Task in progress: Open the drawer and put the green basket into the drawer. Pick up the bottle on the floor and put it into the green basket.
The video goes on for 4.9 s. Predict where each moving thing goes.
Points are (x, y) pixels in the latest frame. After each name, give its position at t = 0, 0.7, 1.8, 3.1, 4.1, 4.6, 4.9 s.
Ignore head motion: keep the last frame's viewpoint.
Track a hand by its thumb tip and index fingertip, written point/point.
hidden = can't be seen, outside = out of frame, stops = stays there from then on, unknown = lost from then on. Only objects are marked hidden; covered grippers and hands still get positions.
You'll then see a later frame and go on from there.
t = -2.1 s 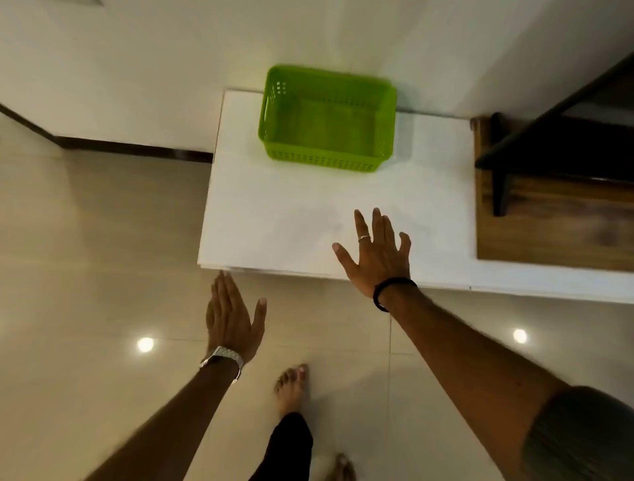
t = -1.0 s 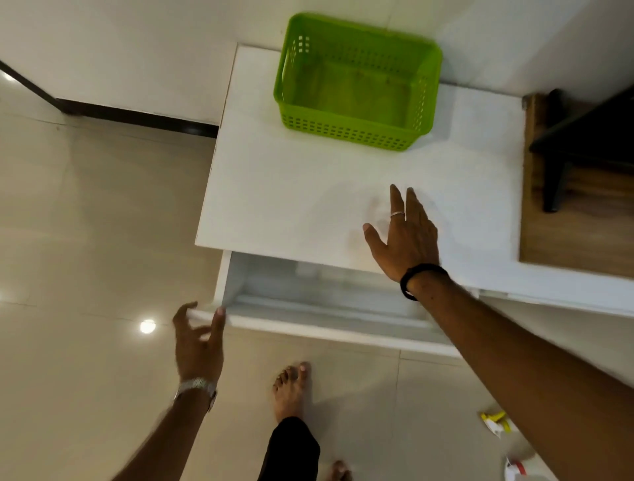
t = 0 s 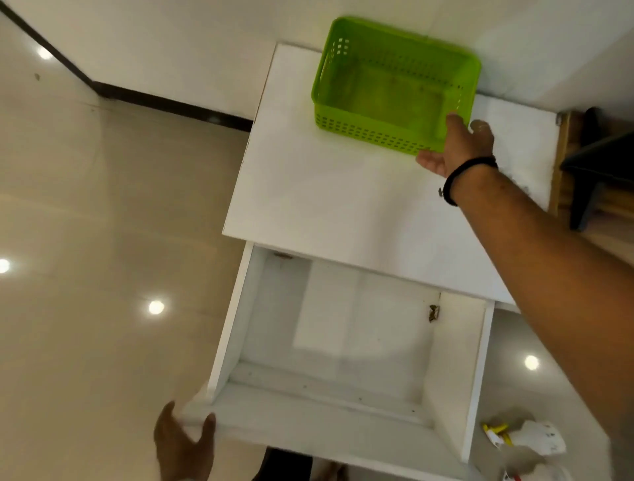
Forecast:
green plastic basket: (395, 87) (375, 223) (309, 351) (318, 345) stops
left hand: (229, 420)/(185, 405) (270, 316)/(270, 305) (263, 364)/(254, 343) outside outside outside outside
right hand: (449, 121)/(465, 125) (423, 299)/(421, 289) (344, 395)/(359, 373) outside outside outside outside

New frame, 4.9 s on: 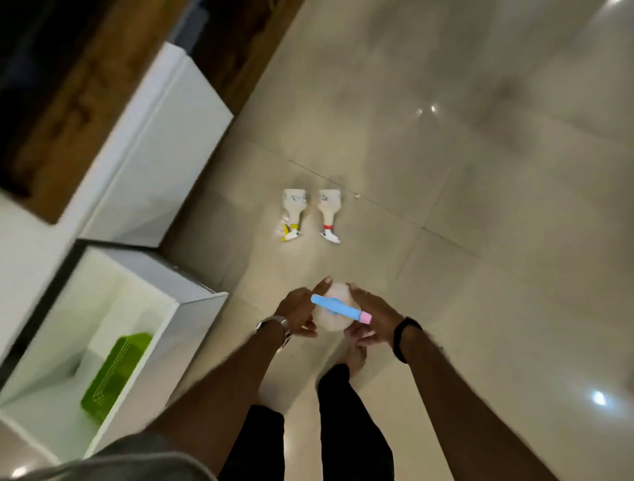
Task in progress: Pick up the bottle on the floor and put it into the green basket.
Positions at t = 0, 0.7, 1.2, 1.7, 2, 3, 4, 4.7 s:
spray bottle with blue and pink nozzle: (336, 307) (129, 396) (33, 421) (103, 417) (109, 415) stops
white spray bottle with red collar: (329, 210) (329, 210) (329, 210) (329, 210) (329, 210) (329, 210) (321, 228) (179, 306)
left hand: (331, 279)/(321, 307) (98, 391)/(134, 411) (29, 463)/(48, 460) (34, 455)/(50, 443) (50, 451)/(64, 440) (199, 249)/(181, 229) (317, 214)/(312, 215) (129, 302)/(156, 328)
right hand: (351, 285)/(343, 300) (113, 426)/(121, 403) (29, 437)/(44, 407) (109, 421)/(102, 415) (114, 416)/(107, 407) (236, 245)/(240, 222) (316, 226)/(333, 209) (169, 325)/(151, 282)

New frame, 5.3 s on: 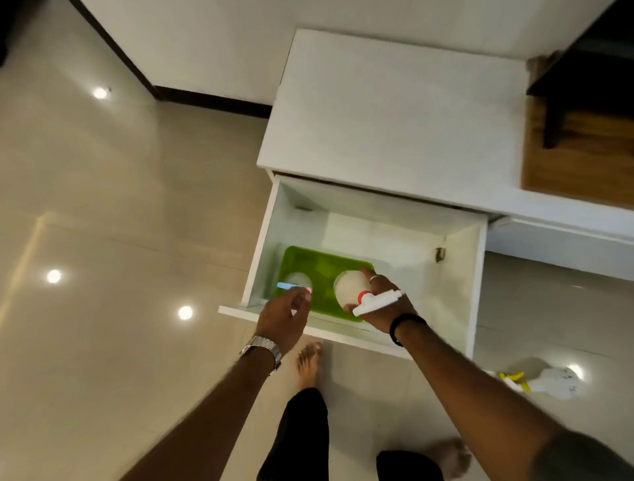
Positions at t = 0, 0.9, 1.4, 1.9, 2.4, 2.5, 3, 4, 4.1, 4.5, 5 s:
white spray bottle with red collar: (358, 293) (331, 295) stops
white spray bottle with yellow trigger: (545, 383) (545, 383) (545, 383) (545, 383) (548, 379) (545, 382) (579, 429) (435, 271) (397, 267) (359, 267) (352, 279)
left hand: (305, 296)/(308, 296) (300, 275)/(296, 259) (525, 314)/(524, 274) (607, 388)/(606, 360) (561, 373)/(554, 366) (558, 374)/(556, 373) (599, 417)/(571, 401) (398, 266)/(396, 263) (363, 256)/(369, 258) (299, 266)/(305, 265) (296, 269)/(300, 258)
right hand: (345, 307)/(363, 268) (344, 309)/(352, 276) (517, 336)/(535, 299) (585, 418)/(611, 404) (552, 381)/(585, 386) (554, 385)/(584, 390) (613, 430)/(611, 412) (414, 290)/(438, 243) (385, 286)/(407, 243) (352, 280)/(373, 252) (350, 291)/(365, 272)

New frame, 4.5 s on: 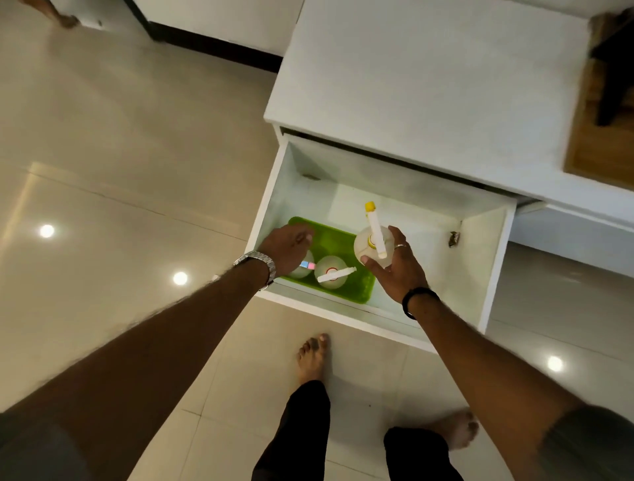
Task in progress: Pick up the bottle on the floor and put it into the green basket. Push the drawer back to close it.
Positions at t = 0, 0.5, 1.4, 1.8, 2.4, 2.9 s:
white drawer: (376, 238) (376, 238) (376, 238) (369, 263) (384, 215) (384, 195)
white spray bottle with yellow trigger: (374, 244) (362, 257) (364, 250) (364, 250) (364, 250) hidden
left hand: (306, 237)/(312, 237) (302, 241)/(307, 229) (262, 294)/(216, 281) (272, 279)/(278, 286) (294, 171)/(310, 188) (301, 123)/(309, 142)
right hand: (364, 258)/(389, 229) (358, 270)/(375, 251) (429, 331)/(480, 323) (423, 316)/(403, 320) (462, 216)/(432, 224) (486, 159)/(449, 173)

